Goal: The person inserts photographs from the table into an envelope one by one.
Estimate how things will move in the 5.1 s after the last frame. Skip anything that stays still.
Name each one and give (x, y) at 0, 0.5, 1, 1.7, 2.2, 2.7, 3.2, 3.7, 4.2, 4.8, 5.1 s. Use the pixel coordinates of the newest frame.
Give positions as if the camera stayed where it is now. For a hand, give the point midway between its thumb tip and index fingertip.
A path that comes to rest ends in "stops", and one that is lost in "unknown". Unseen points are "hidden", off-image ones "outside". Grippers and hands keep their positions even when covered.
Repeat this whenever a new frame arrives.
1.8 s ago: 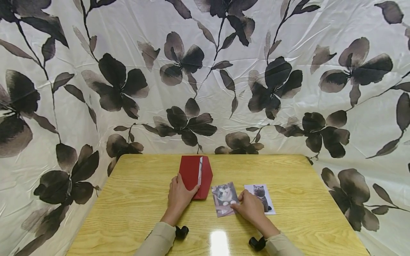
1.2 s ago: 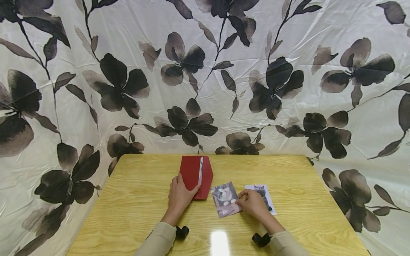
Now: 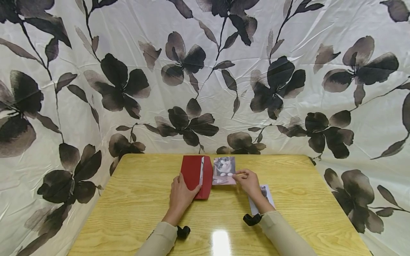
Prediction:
photo of a white and gray pet: (224, 171) (216, 169) (211, 170) (208, 171) (205, 171) (204, 170) stops
right hand: (227, 174) (220, 172) (214, 173) (210, 173) (205, 173) (201, 173) (198, 174) (197, 174) (196, 175) (204, 173) (212, 174)

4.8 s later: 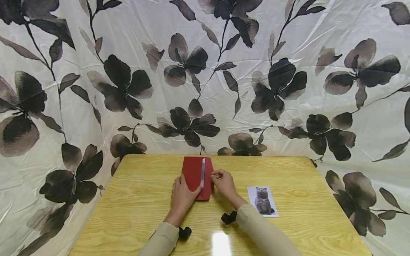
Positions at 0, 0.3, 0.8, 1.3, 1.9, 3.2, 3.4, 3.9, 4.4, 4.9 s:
photo of a gray cat on white background: (263, 201) (263, 201) (263, 201) (263, 201) (262, 201) (258, 200) (255, 199) (247, 194) (234, 179) (222, 173)
right hand: (205, 174) (213, 175) (227, 176) (243, 180) (257, 193) (260, 198) (260, 198) (250, 193) (238, 180) (226, 174)

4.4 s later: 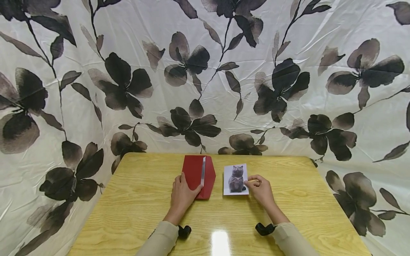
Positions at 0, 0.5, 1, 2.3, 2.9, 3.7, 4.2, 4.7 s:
photo of a gray cat on white background: (236, 179) (224, 173) (216, 170) (210, 171) (209, 171) (205, 170) stops
right hand: (239, 180) (227, 175) (220, 171) (211, 171) (211, 171) (202, 171) (200, 171) (198, 171)

